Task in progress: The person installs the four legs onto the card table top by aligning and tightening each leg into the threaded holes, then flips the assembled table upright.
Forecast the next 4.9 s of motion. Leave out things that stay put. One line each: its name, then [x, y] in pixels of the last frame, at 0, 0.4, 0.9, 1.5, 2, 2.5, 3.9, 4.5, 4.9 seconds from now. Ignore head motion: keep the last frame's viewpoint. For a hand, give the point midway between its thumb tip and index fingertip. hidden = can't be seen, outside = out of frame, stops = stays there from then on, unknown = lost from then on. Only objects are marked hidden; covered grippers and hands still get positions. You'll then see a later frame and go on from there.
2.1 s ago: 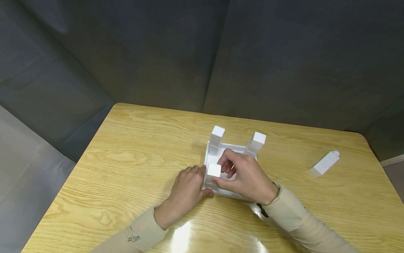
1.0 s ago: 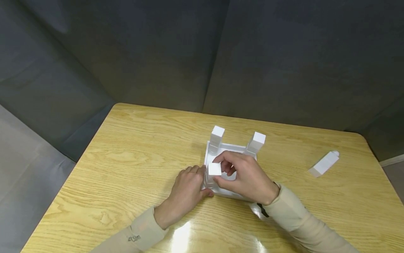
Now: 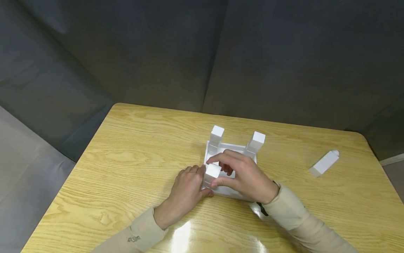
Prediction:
right hand: [215, 174] [216, 173] [217, 172] [244, 165] [266, 166] [279, 167] [312, 165] [320, 169] [320, 168]

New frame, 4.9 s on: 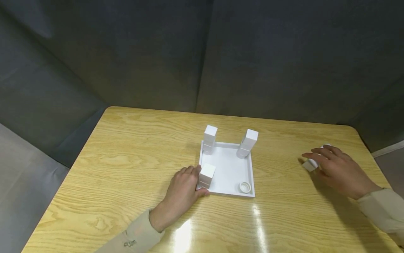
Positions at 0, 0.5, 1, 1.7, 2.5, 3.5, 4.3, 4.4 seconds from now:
white table leg: [314, 162] [314, 162] [315, 158] [312, 157] [310, 156] [300, 154] [285, 157] [284, 158]
right hand: [314, 163] [311, 165] [308, 166] [314, 159] [314, 147] [305, 147] [293, 152] [292, 153]

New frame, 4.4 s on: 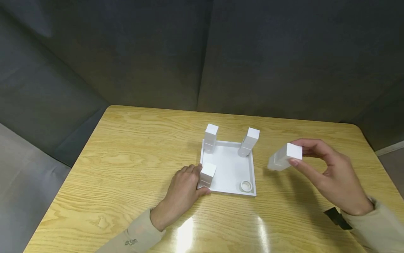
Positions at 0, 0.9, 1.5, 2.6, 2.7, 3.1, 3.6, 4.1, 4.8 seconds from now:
white table leg: [285, 157] [270, 167] [260, 175] [253, 179] [253, 178] [255, 178] stops
right hand: [294, 152] [279, 162] [271, 170] [262, 174] [261, 173] [265, 176] [262, 174] stops

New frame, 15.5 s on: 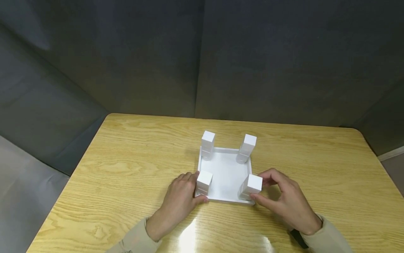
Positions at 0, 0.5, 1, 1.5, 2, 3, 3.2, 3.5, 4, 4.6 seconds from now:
white square table top: [225, 174] [225, 174] [225, 174] [225, 174] [225, 174] [225, 174] [225, 174] [225, 174] [225, 174] [235, 204]
white table leg: [203, 183] [203, 183] [203, 183] [203, 183] [203, 183] [203, 183] [203, 183] [203, 183] [203, 183] [207, 167]
white table leg: [251, 186] [251, 186] [250, 186] [255, 188] [255, 188] [255, 188] [255, 188] [255, 188] [255, 188] [260, 175]
left hand: [208, 185] [208, 185] [208, 185] [208, 185] [208, 186] [211, 197] [210, 201] [209, 205] [207, 211] [205, 197]
right hand: [258, 187] [253, 184] [253, 185] [257, 188] [254, 200] [259, 208] [262, 212] [264, 215] [269, 220] [270, 208]

